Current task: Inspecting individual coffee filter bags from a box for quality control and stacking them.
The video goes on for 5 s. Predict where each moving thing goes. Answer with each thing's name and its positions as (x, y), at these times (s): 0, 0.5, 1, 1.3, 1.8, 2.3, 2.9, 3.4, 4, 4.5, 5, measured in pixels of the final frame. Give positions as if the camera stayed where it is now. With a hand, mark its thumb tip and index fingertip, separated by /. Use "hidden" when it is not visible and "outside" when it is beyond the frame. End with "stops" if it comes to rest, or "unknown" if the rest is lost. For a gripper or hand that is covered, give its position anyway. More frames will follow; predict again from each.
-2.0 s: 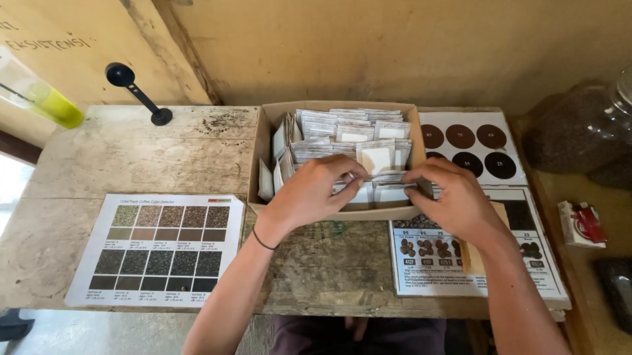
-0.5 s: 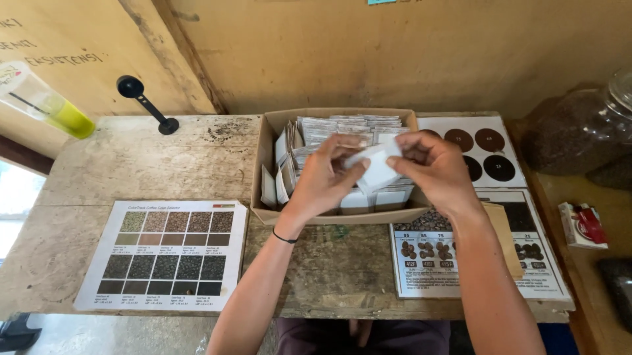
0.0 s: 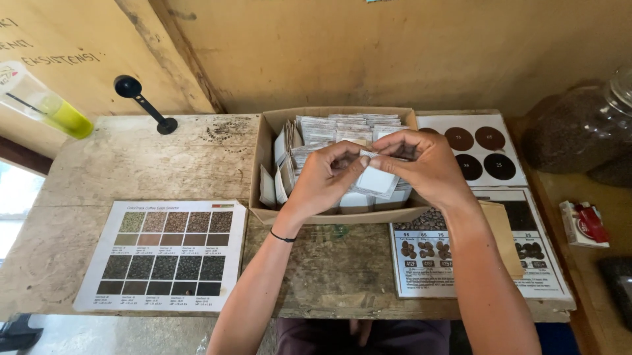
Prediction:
white square coffee filter bag: (375, 177) (369, 175) (373, 161) (378, 159) (376, 162) (365, 158) (375, 169) (369, 165) (379, 163) (372, 156) (360, 156)
left hand: (365, 160)/(368, 157) (365, 155)/(366, 156) (364, 173)/(360, 160) (362, 171)/(363, 159) (362, 170)/(358, 163) (346, 154)/(339, 133) (364, 169)/(347, 184) (355, 154)/(348, 146) (365, 166)/(359, 152) (360, 162)/(359, 147) (341, 150)/(341, 137)
right hand: (370, 164)/(375, 145) (369, 162)/(370, 153) (375, 158)/(379, 155) (371, 170)/(380, 160) (373, 163)/(375, 155) (379, 168)/(380, 128) (376, 164)/(380, 167) (385, 163)/(387, 131) (384, 161)/(382, 152) (386, 160)/(386, 150) (363, 189)/(362, 134)

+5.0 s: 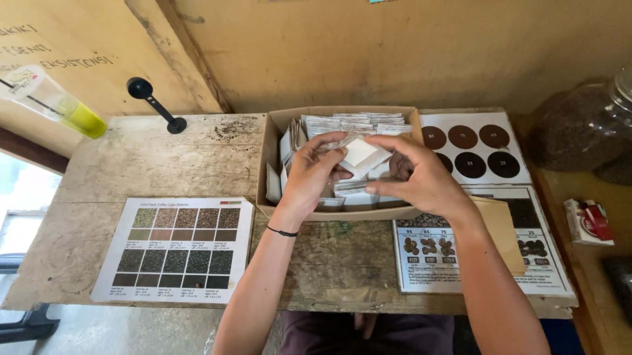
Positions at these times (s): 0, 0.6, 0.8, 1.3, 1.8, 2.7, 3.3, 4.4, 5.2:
white square coffee filter bag: (361, 155) (370, 163) (379, 158) (376, 159) (390, 209) (400, 241) (398, 243) stops
left hand: (344, 149)/(344, 136) (358, 160)/(356, 155) (366, 155)/(367, 150) (366, 156)/(366, 151) (372, 188)/(368, 168) (387, 262)/(389, 242) (384, 260)/(385, 246) (384, 190)/(388, 184) (384, 184)/(386, 176)
right hand: (364, 187)/(364, 133) (368, 164)/(373, 157) (376, 161)/(383, 150) (372, 160)/(380, 158) (398, 220)/(403, 204) (408, 261)/(405, 244) (409, 260)/(405, 251) (403, 193)/(401, 183) (392, 169)/(389, 166)

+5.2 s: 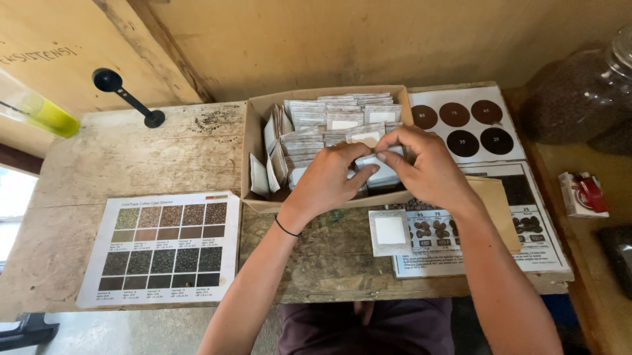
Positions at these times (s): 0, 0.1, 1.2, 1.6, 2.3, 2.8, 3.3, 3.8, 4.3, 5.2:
white square coffee filter bag: (379, 166) (376, 161) (362, 158) (358, 159) (353, 151) (368, 140) (366, 145) (375, 153) (377, 150) (369, 148)
left hand: (372, 169)/(374, 161) (371, 166)/(374, 160) (358, 139)/(358, 137) (355, 137)/(358, 140) (343, 139)/(345, 129) (341, 129)/(351, 140) (356, 141)/(359, 131) (353, 141)/(355, 143) (356, 148)/(354, 155) (344, 141)/(349, 129)
right hand: (380, 153)/(377, 149) (379, 146)/(375, 138) (366, 145)/(372, 130) (368, 144)/(369, 145) (381, 159)/(361, 143) (379, 139)/(381, 147) (371, 141)/(366, 138) (377, 147)/(378, 130) (381, 138)/(382, 133) (398, 139)/(380, 130)

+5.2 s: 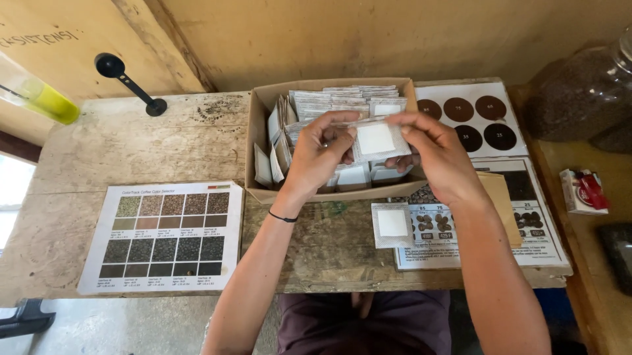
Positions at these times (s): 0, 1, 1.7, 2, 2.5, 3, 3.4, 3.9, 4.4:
white square coffee filter bag: (377, 139) (378, 131) (383, 136) (373, 147) (366, 153) stops
left hand: (352, 131)/(358, 119) (355, 132)/(362, 138) (363, 136)/(372, 127) (370, 136)/(373, 127) (369, 135)/(375, 134) (365, 133)/(373, 136) (364, 132)/(372, 134) (363, 131)/(372, 135) (366, 142)/(372, 142)
right hand: (406, 130)/(388, 121) (393, 136)/(391, 123) (395, 136)/(391, 151) (384, 139)/(377, 151) (378, 137)/(378, 138) (378, 135)/(378, 136) (379, 138)/(380, 141) (378, 135)/(379, 138) (383, 141)/(385, 142)

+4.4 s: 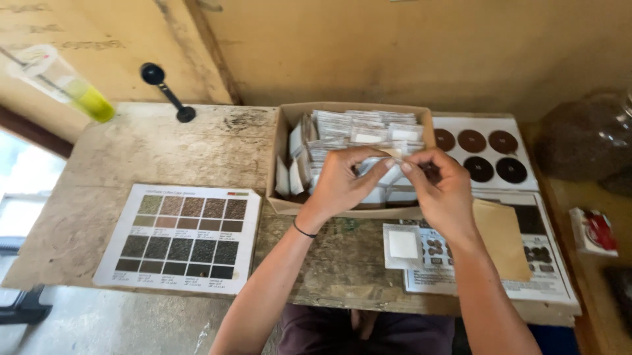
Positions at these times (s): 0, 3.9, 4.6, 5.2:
white square coffee filter bag: (387, 171) (372, 179) stops
left hand: (391, 161)/(396, 163) (368, 167)/(379, 159) stops

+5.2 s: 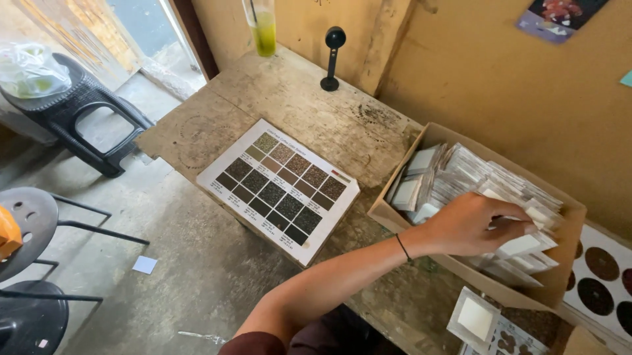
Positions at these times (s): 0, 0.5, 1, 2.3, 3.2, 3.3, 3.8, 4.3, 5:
white square coffee filter bag: (518, 244) (518, 236) (541, 237) (533, 244) (535, 243) (538, 236) (551, 241) (552, 237) (548, 227)
left hand: (529, 229)/(531, 229) (528, 224)/(532, 223) (548, 227)/(557, 230) (535, 221)/(531, 239) (552, 235)/(547, 237) (543, 227)/(541, 228) (525, 237)/(516, 238) (531, 241)/(515, 243) (525, 234)/(509, 237)

